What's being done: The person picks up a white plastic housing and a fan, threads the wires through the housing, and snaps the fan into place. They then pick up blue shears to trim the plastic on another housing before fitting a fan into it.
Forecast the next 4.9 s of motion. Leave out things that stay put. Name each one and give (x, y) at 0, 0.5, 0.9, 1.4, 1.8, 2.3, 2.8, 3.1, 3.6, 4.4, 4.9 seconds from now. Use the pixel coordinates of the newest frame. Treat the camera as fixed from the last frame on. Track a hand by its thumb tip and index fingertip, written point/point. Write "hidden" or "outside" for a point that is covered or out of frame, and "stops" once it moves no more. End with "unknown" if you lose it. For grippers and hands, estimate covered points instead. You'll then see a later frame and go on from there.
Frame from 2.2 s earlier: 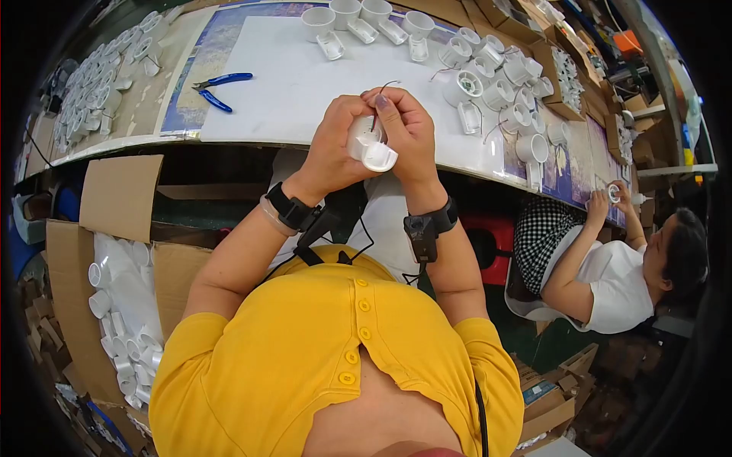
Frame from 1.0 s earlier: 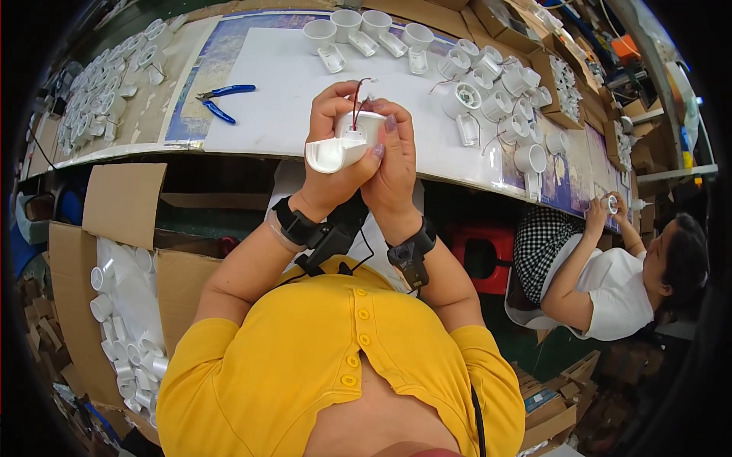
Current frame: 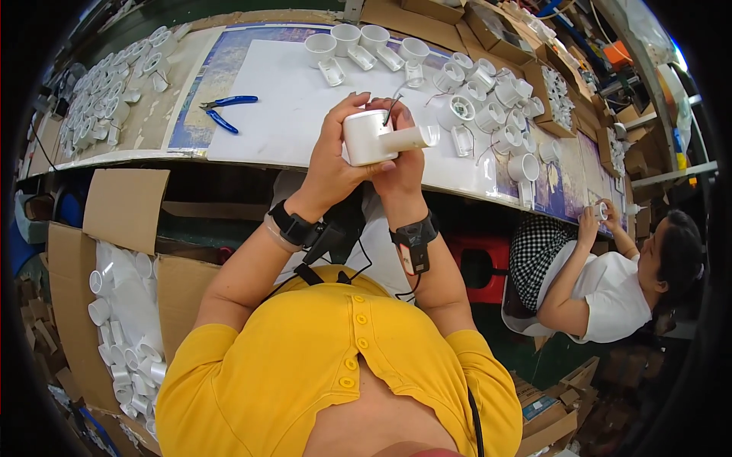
white plastic housing with fan: (368, 137) (369, 147) (379, 134) (377, 135) (364, 141) (344, 135) (352, 134) (344, 137) (350, 122) (350, 131) (362, 127)
left hand: (392, 169)/(362, 104) (355, 131)/(363, 114) (388, 148)/(370, 109) (375, 154)/(372, 108) (372, 140)/(361, 107) (343, 127)/(341, 101) (351, 124)/(357, 100) (348, 131)/(346, 104) (352, 112)/(354, 91) (335, 113)/(341, 101) (359, 126)/(346, 92)
right hand: (411, 109)/(388, 108) (416, 118)/(383, 125) (421, 102)/(394, 102) (407, 118)/(387, 107) (418, 127)/(381, 110) (393, 111)/(372, 106) (367, 136)/(369, 116) (363, 141)/(363, 117) (353, 151)/(372, 95) (354, 123)/(355, 100) (392, 113)/(377, 96)

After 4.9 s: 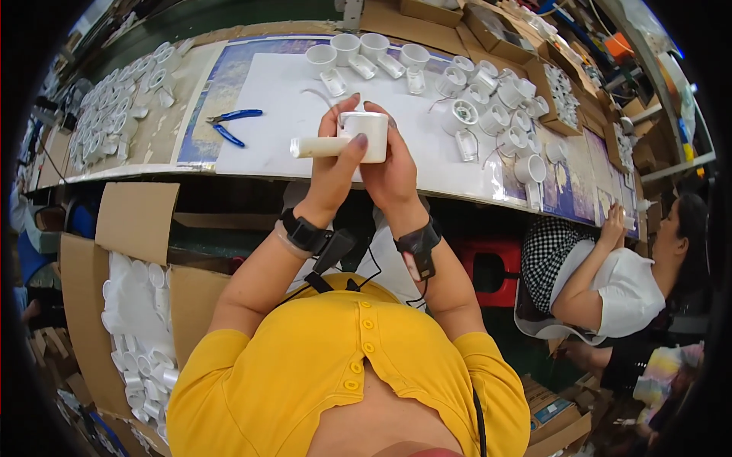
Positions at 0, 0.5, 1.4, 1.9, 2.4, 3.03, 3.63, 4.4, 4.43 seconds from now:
white plastic housing with fan: (361, 137) (351, 142) (352, 133) (145, 122) (152, 115) (124, 137) stops
left hand: (359, 136)/(344, 103) (373, 145)/(352, 113) (343, 167)/(340, 134) (157, 124)/(146, 130) (163, 125)/(150, 127) (117, 193)/(106, 178) (112, 254)/(109, 242) (312, 120)/(308, 113) (314, 123)/(311, 116)
right hand: (391, 121)/(376, 105) (380, 125)/(369, 117) (356, 136)/(364, 101) (380, 146)/(381, 134) (382, 148)/(380, 140) (387, 142)/(383, 135) (387, 133)/(384, 124) stops

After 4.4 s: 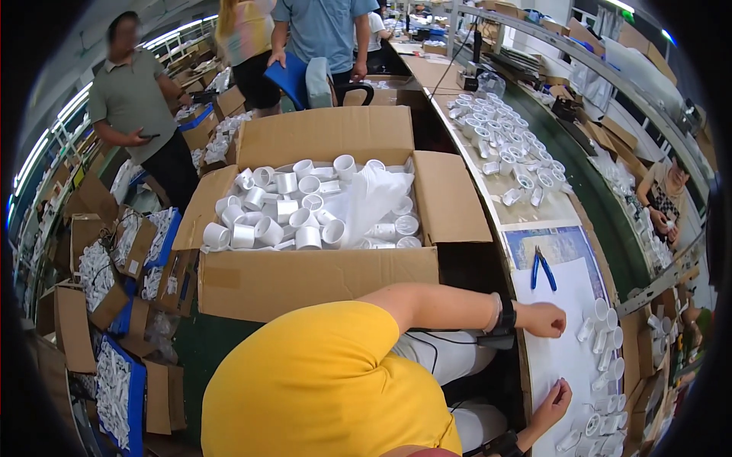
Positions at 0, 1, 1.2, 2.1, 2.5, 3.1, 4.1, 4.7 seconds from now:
white plastic housing with grille: (597, 311) (597, 311) (597, 311) (575, 342) (571, 331) (567, 333) (570, 334) (571, 339)
white plastic housing with fan: (588, 424) (588, 424) (588, 424) (588, 424) (586, 421) (578, 396) (612, 283) (558, 203)
left hand: (558, 333)/(560, 328) (552, 338)/(555, 337) (554, 342)/(557, 342) (565, 356)/(573, 328) (562, 348)/(568, 332) (557, 348)/(570, 324) (559, 350)/(569, 320) (559, 362)/(567, 356)
right hand: (558, 387)/(561, 383) (548, 383)/(553, 380) (553, 382)/(560, 379) (542, 371)/(554, 371) (593, 425)/(601, 426) (572, 391)/(585, 399) (608, 317)/(598, 325) (550, 213)/(556, 229)

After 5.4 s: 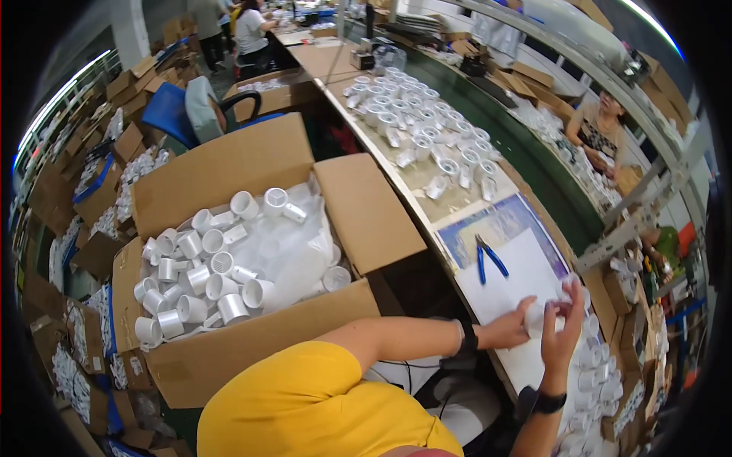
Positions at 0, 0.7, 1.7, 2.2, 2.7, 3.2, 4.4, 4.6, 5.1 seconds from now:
white plastic housing with grille: (540, 319) (524, 305) (525, 308) (529, 314) (527, 314) (530, 319) (542, 330) stops
white fan insert with wires: (585, 415) (585, 415) (571, 405) (551, 370) (559, 362) (566, 358) (575, 356) (569, 343) (566, 350)
right hand: (547, 305)/(568, 279) (568, 423)/(586, 424) (569, 407)/(587, 395) (552, 370)/(568, 361) (547, 360)/(568, 356) (552, 352)/(580, 352) (563, 359)/(589, 342) (560, 349)/(586, 330) (555, 354)/(582, 338)

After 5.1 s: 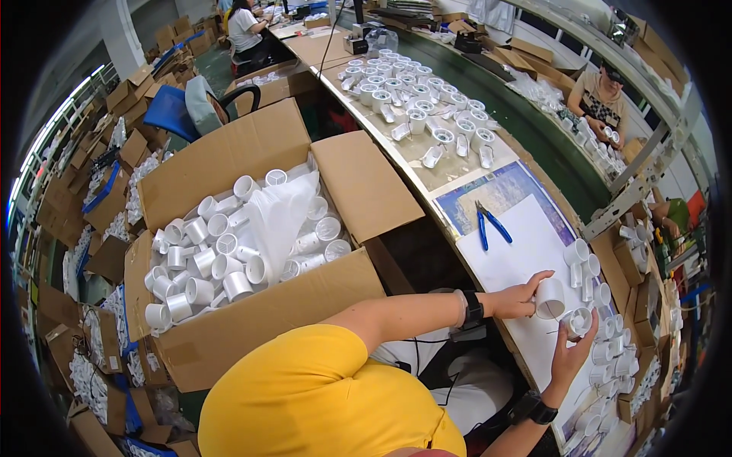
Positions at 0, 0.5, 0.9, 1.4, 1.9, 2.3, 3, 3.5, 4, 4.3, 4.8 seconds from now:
white plastic housing with grille: (550, 298) (540, 287) (542, 291) (543, 292) (548, 289) (550, 296) (548, 291) (550, 296) stops
white fan insert with wires: (578, 322) (577, 313) (583, 321) (573, 316) (558, 321) (550, 330) (542, 322) (537, 326) stops
left hand: (532, 312)/(548, 273) (533, 300)/(546, 282) (531, 296)/(546, 279) (527, 295)/(547, 276) (533, 301)/(545, 276) (534, 304)/(546, 282) stops
right hand: (565, 326)/(593, 310) (561, 317)/(594, 305) (567, 324)/(599, 310) (556, 318)/(589, 304) (549, 313)/(574, 314) (541, 329)/(571, 321) (541, 313)/(551, 309) (542, 317)/(547, 316) (543, 310)/(547, 307) (541, 310)/(543, 303) (538, 311)/(540, 304)

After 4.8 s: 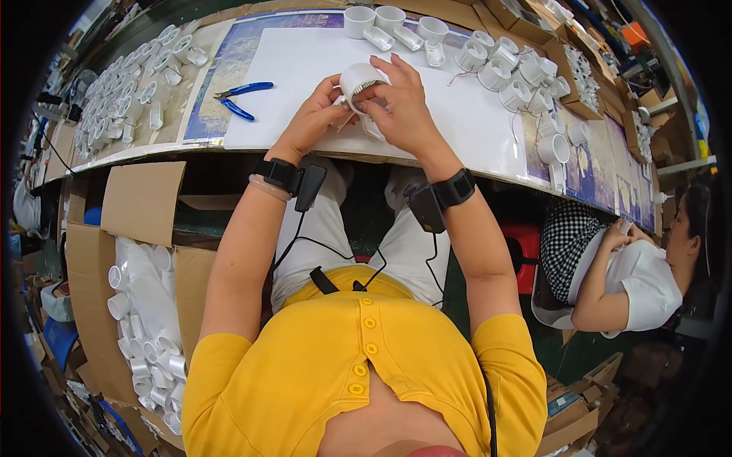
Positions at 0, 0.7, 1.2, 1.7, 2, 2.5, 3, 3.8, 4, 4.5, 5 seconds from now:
white plastic housing with grille: (364, 87) (368, 83) (366, 82) (359, 74) (343, 67) (353, 77) (361, 87) stops
white fan insert with wires: (374, 125) (374, 125) (374, 125) (374, 114) (375, 97) (395, 92) (382, 80) (379, 79) (381, 78) stops
left hand: (350, 103)/(352, 78) (356, 105)/(355, 78) (355, 103)/(357, 77) (352, 99)/(349, 72) (338, 89)/(340, 71) (351, 99)/(345, 77) (354, 109)/(355, 94) (351, 96)/(361, 92) (352, 97)/(361, 92) (357, 107)/(365, 95) (349, 98)/(362, 94)
right hand: (366, 107)/(361, 99) (373, 112)/(367, 102) (372, 109)/(369, 102) (367, 106)/(364, 93) (368, 118)/(395, 77) (380, 107)/(411, 71) (377, 91)/(394, 82) (353, 81)/(380, 66) (354, 80)/(382, 63) (361, 79)/(381, 70) (360, 82)/(379, 63)

